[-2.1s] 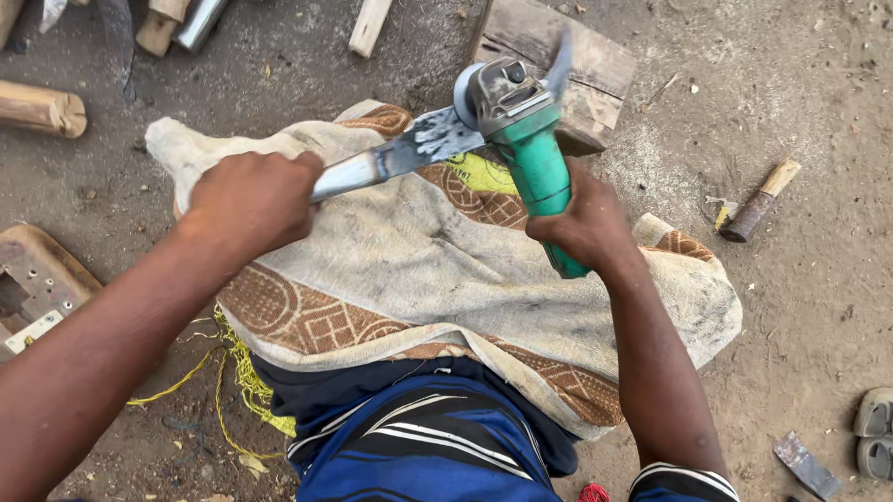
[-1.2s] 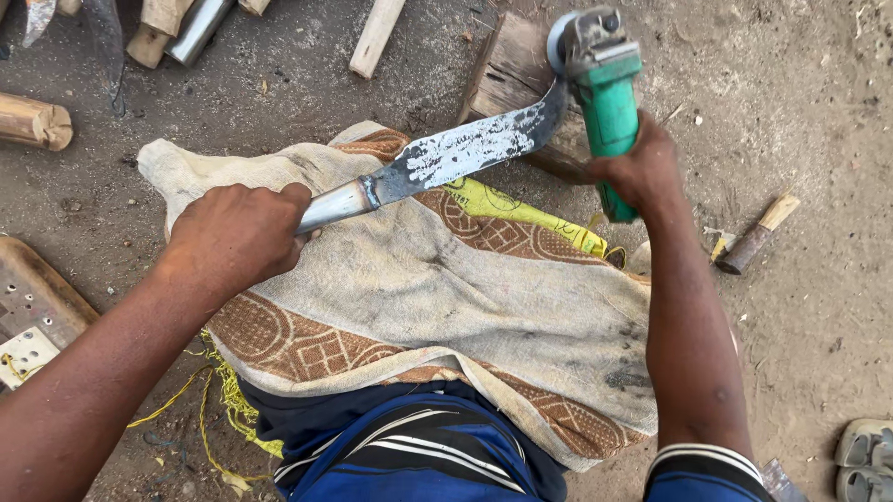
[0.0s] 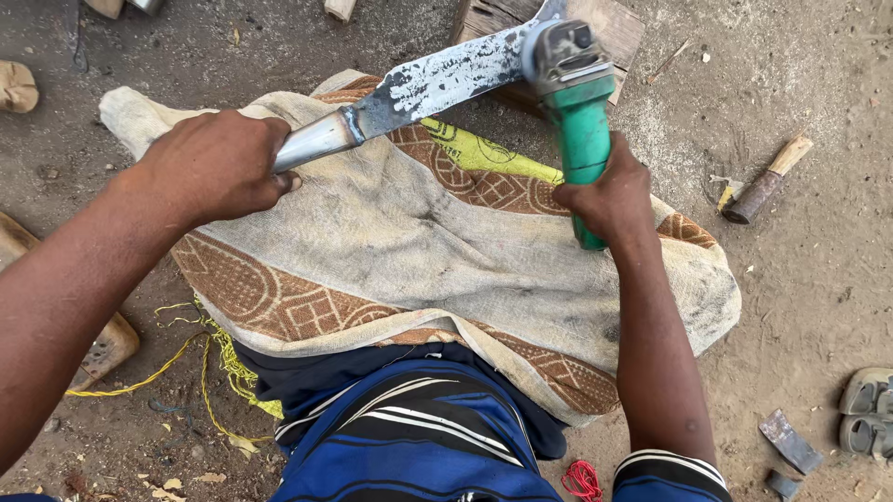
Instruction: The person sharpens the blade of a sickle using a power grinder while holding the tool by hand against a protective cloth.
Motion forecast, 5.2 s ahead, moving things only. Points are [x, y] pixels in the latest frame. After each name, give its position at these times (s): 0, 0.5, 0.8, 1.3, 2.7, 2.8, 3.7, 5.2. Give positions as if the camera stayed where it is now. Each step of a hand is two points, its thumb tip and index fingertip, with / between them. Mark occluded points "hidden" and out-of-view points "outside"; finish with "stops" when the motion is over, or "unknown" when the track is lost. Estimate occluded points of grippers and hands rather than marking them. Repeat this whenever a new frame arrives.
steel sickle with metal handle: [416, 91] [411, 91] [409, 88] [412, 93] [426, 100] [422, 106] [423, 105] [451, 108]
green angle grinder: [580, 123] [571, 129] [547, 136] [610, 130] [588, 99] [575, 122] [556, 114] [633, 57]
left hand: [287, 190]/[271, 163] [278, 188]/[268, 163] [271, 189]/[269, 168] [277, 189]/[270, 165] [285, 187]/[277, 159] [282, 184]/[279, 158] [291, 176]/[286, 161] [336, 197]/[311, 166]
right hand: [557, 201]/[598, 145] [541, 211]/[581, 153] [551, 211]/[583, 157] [592, 183]/[623, 136] [564, 182]/[602, 130] [563, 183]/[600, 131] [537, 188]/[566, 131] [612, 127]/[649, 76]

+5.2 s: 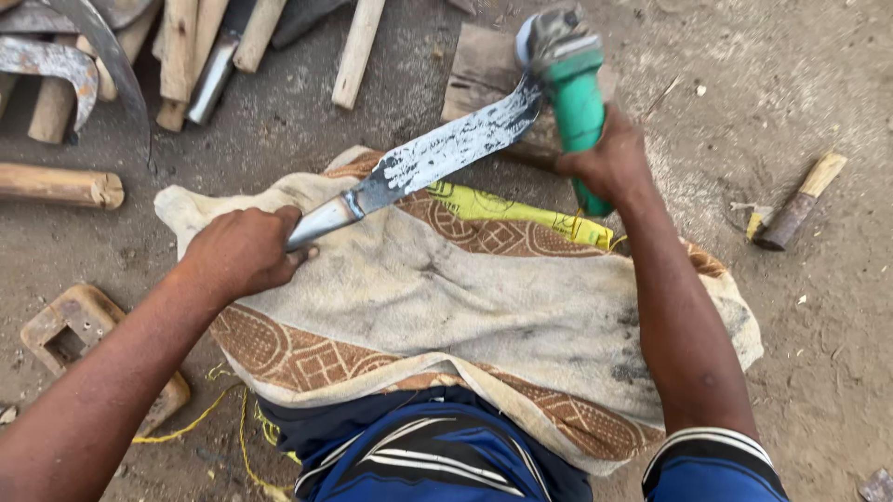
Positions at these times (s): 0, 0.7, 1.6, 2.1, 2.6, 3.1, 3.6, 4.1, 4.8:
steel sickle with metal handle: [407, 167] [399, 156] [394, 150] [394, 141] [394, 142] [393, 145] [391, 143] [385, 141] [386, 151]
green angle grinder: [576, 100] [564, 131] [560, 166] [547, 154] [550, 153] [540, 155] [531, 146] [492, 151] [470, 171]
left hand: [308, 255]/[288, 230] [294, 243]/[282, 227] [274, 235]/[278, 216] [274, 232]/[281, 215] [275, 233]/[280, 217] [292, 235]/[282, 216] [289, 223]/[278, 203] [280, 219]/[270, 212] [279, 227]/[270, 211]
right hand: [568, 165]/[599, 115] [559, 190]/[593, 137] [547, 230]/[577, 183] [542, 216]/[571, 168] [538, 228]/[573, 170] [534, 215]/[565, 162] [517, 210]/[550, 149] [488, 221]/[514, 166] [477, 237]/[499, 177]

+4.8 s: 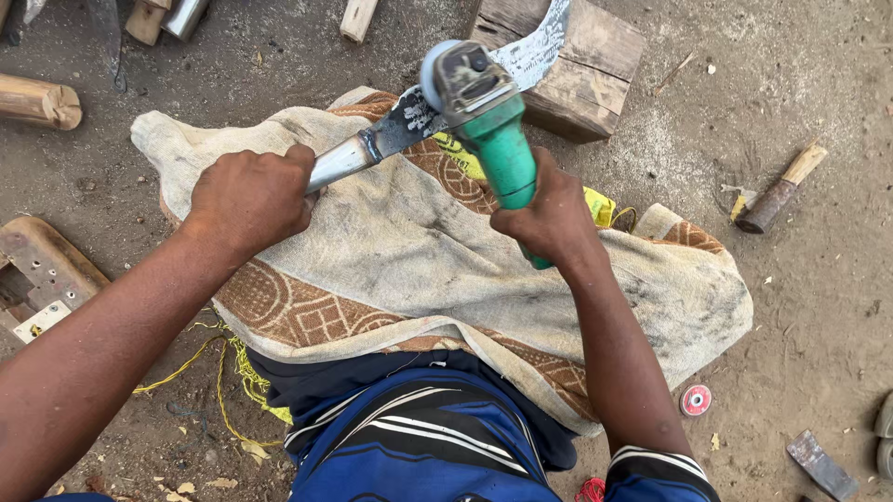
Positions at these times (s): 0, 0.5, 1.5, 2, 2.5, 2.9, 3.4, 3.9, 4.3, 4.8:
steel sickle with metal handle: [414, 117] [428, 109] [427, 104] [415, 127] [437, 112] [434, 102] [427, 102] [415, 109] [417, 107] [417, 121]
green angle grinder: [501, 145] [601, 88] [597, 91] [491, 135] [595, 100] [596, 109] [519, 149] [508, 166] [502, 143] [485, 135]
left hand: [296, 192]/[286, 174] [295, 196]/[288, 178] [292, 198]/[284, 181] [311, 202]/[303, 184] [307, 208]/[300, 184] [320, 203]/[305, 184] [307, 197]/[299, 183] [303, 199]/[303, 181] [296, 197]/[302, 180] [301, 200]/[311, 182]
right hand: [504, 214]/[528, 154] [575, 167]/[611, 117] [579, 164]/[612, 117] [515, 211]/[531, 157] [597, 178]/[623, 130] [585, 170]/[618, 117] [540, 226]/[563, 171] [521, 233]/[548, 169] [506, 223]/[533, 168] [506, 232]/[530, 172]

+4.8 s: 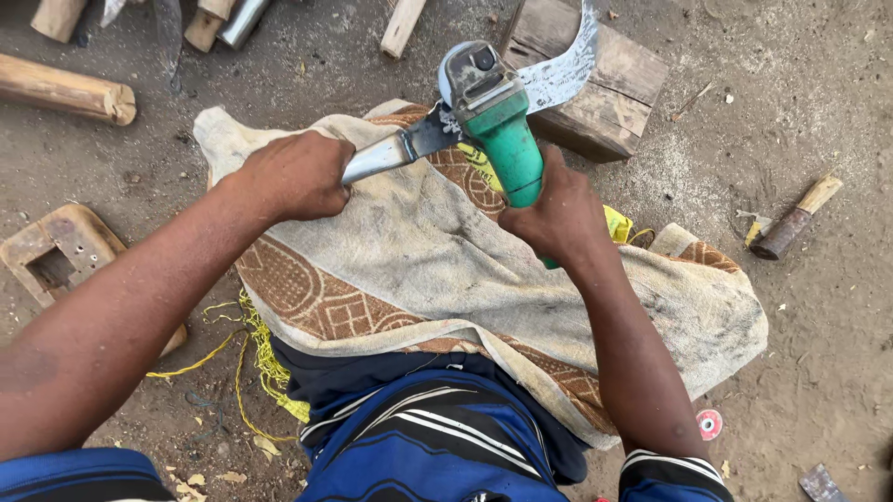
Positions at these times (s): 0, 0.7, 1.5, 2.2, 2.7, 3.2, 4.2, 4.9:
steel sickle with metal handle: [444, 127] [435, 133] [453, 116] [466, 120] [469, 118] [518, 98] [433, 84] [433, 73]
green angle grinder: [508, 142] [513, 161] [535, 135] [585, 121] [605, 127] [680, 117] [651, 134] [651, 151]
left hand: [330, 194]/[340, 178] [329, 196]/[336, 176] [325, 191]/[329, 172] [338, 193]/[340, 176] [341, 193]/[338, 176] [367, 203]/[366, 150] outside/[229, 1] outside/[235, 9]
right hand: [523, 235]/[549, 180] [532, 224]/[555, 171] [544, 207]/[566, 155] [571, 190]/[593, 149] [601, 197]/[619, 159] [650, 163]/[665, 135] [627, 195]/[652, 163] [628, 205]/[655, 175]

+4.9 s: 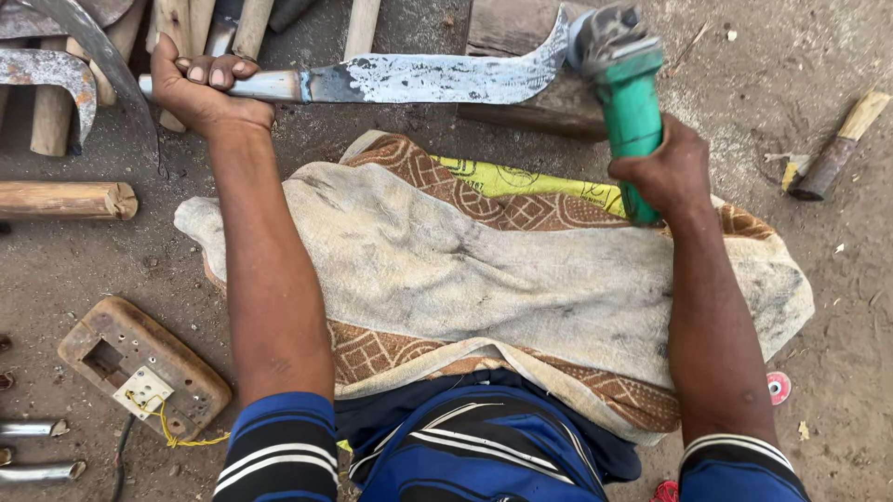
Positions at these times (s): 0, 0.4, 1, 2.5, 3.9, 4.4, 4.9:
steel sickle with metal handle: [384, 79] [368, 93] [367, 108] [359, 91] [366, 60] [358, 65] [361, 53]
green angle grinder: [629, 106] [612, 91] [595, 138] [579, 129] [582, 87] [520, 129] [547, 107]
left hand: [149, 41]/[176, 72] [124, 33]/[156, 71] [151, 45]/[170, 73] [155, 50]/[181, 70] [111, 16]/[161, 68] [112, 19]/[149, 61] [105, 12]/[142, 52]
right hand: [614, 170]/[640, 130] [609, 175]/[633, 130] [596, 190]/[624, 140] [580, 202]/[613, 155] [557, 177]/[586, 130] [530, 194]/[551, 143] [551, 176]/[578, 125]

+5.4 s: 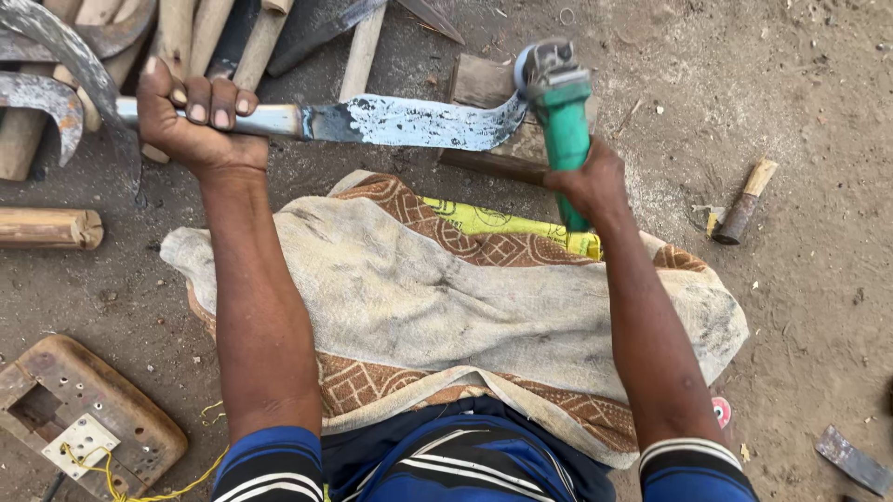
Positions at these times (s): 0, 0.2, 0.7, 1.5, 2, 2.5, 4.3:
steel sickle with metal handle: [380, 120] [383, 112] [393, 108] [396, 115] [403, 101] [412, 107] [447, 129]
green angle grinder: [562, 125] [534, 167] [571, 146] [573, 169] [566, 166] [501, 154] hidden
left hand: [147, 69]/[180, 108] [145, 55]/[178, 99] [159, 60]/[185, 100] [172, 67]/[196, 109] [177, 58]/[202, 103] [204, 69]/[226, 111] [324, 204]/[316, 190]
right hand: [546, 194]/[572, 158] [530, 212]/[553, 166] [550, 216]/[571, 183] [562, 214]/[570, 186] [550, 209]/[566, 179] [498, 220]/[512, 181] unknown

